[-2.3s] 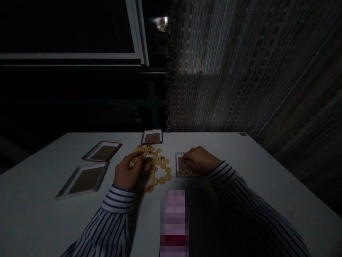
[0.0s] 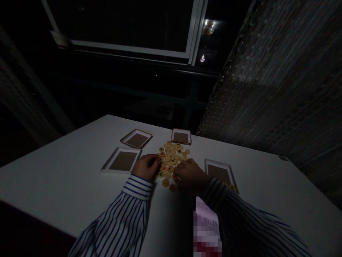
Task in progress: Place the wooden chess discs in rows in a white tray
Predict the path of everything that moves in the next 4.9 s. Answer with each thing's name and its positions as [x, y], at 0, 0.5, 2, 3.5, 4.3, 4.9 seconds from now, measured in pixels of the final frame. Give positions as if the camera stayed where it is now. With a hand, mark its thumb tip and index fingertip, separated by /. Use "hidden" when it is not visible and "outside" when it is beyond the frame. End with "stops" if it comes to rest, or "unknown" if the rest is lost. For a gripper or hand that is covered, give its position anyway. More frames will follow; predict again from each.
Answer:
left hand: [159, 159]/[159, 157] [159, 160]/[160, 158] [145, 152]/[146, 150] [135, 152]/[137, 149] [140, 156]/[143, 151] [145, 156]/[148, 151]
right hand: [177, 180]/[176, 178] [176, 172]/[176, 170] [155, 188]/[155, 181] [143, 170]/[145, 169] [151, 154]/[151, 153] [168, 143]/[166, 144]

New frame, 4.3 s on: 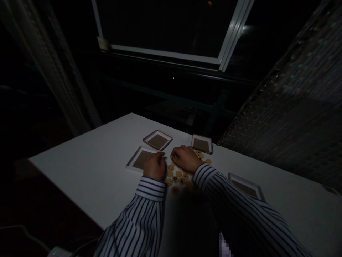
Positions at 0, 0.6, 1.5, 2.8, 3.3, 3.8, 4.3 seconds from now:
left hand: [163, 159]/[165, 154] [167, 159]/[169, 155] [187, 162]/[185, 162] [187, 161]/[189, 160] [190, 166]/[190, 163] [191, 169]/[190, 166] [192, 157]/[190, 156]
right hand: [173, 159]/[173, 157] [191, 150]/[188, 150] [205, 158]/[201, 157] [198, 175]/[194, 172] [216, 161]/[214, 160] [210, 164]/[209, 164] [199, 166]/[197, 163]

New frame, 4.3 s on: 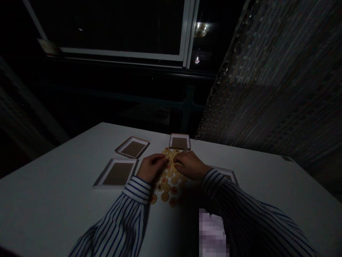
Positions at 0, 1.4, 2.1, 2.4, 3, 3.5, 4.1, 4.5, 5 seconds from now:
wooden chess disc with black character: hidden hidden [175, 165] [173, 163] [175, 164] [186, 173] hidden hidden hidden
left hand: [167, 159]/[166, 157] [169, 162]/[168, 161] [167, 163]/[168, 161] [173, 168]/[173, 160] [176, 168]/[176, 163] [174, 169]/[175, 166] [158, 162]/[158, 159] [155, 161]/[156, 157] [155, 161]/[156, 157]
right hand: [176, 166]/[174, 163] [197, 165]/[197, 163] [175, 166]/[174, 164] [174, 161]/[173, 162] [176, 165]/[175, 162] [187, 178]/[185, 172] [193, 187]/[191, 183] [178, 167]/[178, 166] [168, 164]/[169, 162]

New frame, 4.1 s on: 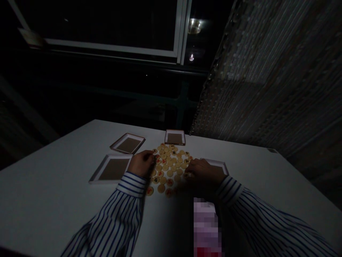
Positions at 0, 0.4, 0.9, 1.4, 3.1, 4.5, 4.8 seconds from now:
wooden chess disc with red character: hidden hidden hidden hidden hidden [178, 143] [185, 147]
left hand: [154, 156]/[154, 153] [151, 156]/[152, 152] [151, 156]/[152, 152] [158, 156]/[157, 151] [150, 153]/[147, 153] [167, 145]/[167, 142] [167, 149]/[167, 147]
right hand: [187, 178]/[186, 175] [173, 161]/[173, 160] [163, 159]/[164, 157] [162, 150]/[162, 153] [164, 153]/[161, 150] [180, 142]/[178, 142] [187, 145]/[186, 147]

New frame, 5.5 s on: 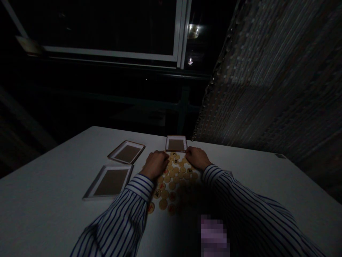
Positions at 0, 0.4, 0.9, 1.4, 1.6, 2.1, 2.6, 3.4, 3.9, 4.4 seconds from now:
wooden chess disc with red character: hidden hidden hidden hidden [172, 149] [175, 149] [195, 158] stops
left hand: [168, 160]/[168, 162] [168, 160]/[168, 161] [168, 160]/[168, 161] [171, 157]/[171, 156] [169, 149]/[170, 150] [170, 148]/[172, 151] [171, 150]/[172, 150] [176, 157]/[175, 156] [173, 173]/[173, 169] [169, 170]/[169, 167]
right hand: [187, 154]/[186, 154] [173, 156]/[173, 155] [182, 154]/[182, 154] [181, 152]/[182, 153] [177, 152]/[173, 148] [176, 152]/[174, 148] [196, 160]/[195, 157] [204, 167]/[198, 165] [209, 170]/[204, 167] [189, 204]/[187, 203]

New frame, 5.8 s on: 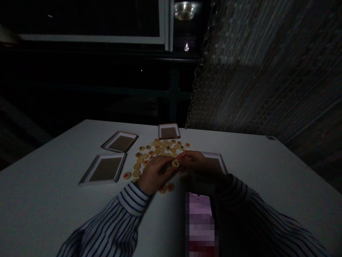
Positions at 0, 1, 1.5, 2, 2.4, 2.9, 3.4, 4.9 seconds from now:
wooden chess disc with black character: [175, 163] [174, 159] [188, 150] [198, 154] [197, 158] [197, 157] [198, 162] [196, 157]
left hand: [176, 168]/[176, 160] [175, 162]/[175, 155] [189, 151]/[188, 143] [199, 157]/[196, 150] [199, 160]/[195, 155] [200, 160]/[196, 157] [198, 159]/[192, 156] [195, 159]/[191, 154]
right hand: [179, 162]/[178, 161] [191, 158]/[187, 157] [200, 156]/[193, 152] [205, 151]/[199, 148] [204, 155]/[198, 152] [201, 157]/[195, 156] [200, 158]/[192, 158] [197, 163]/[192, 155]

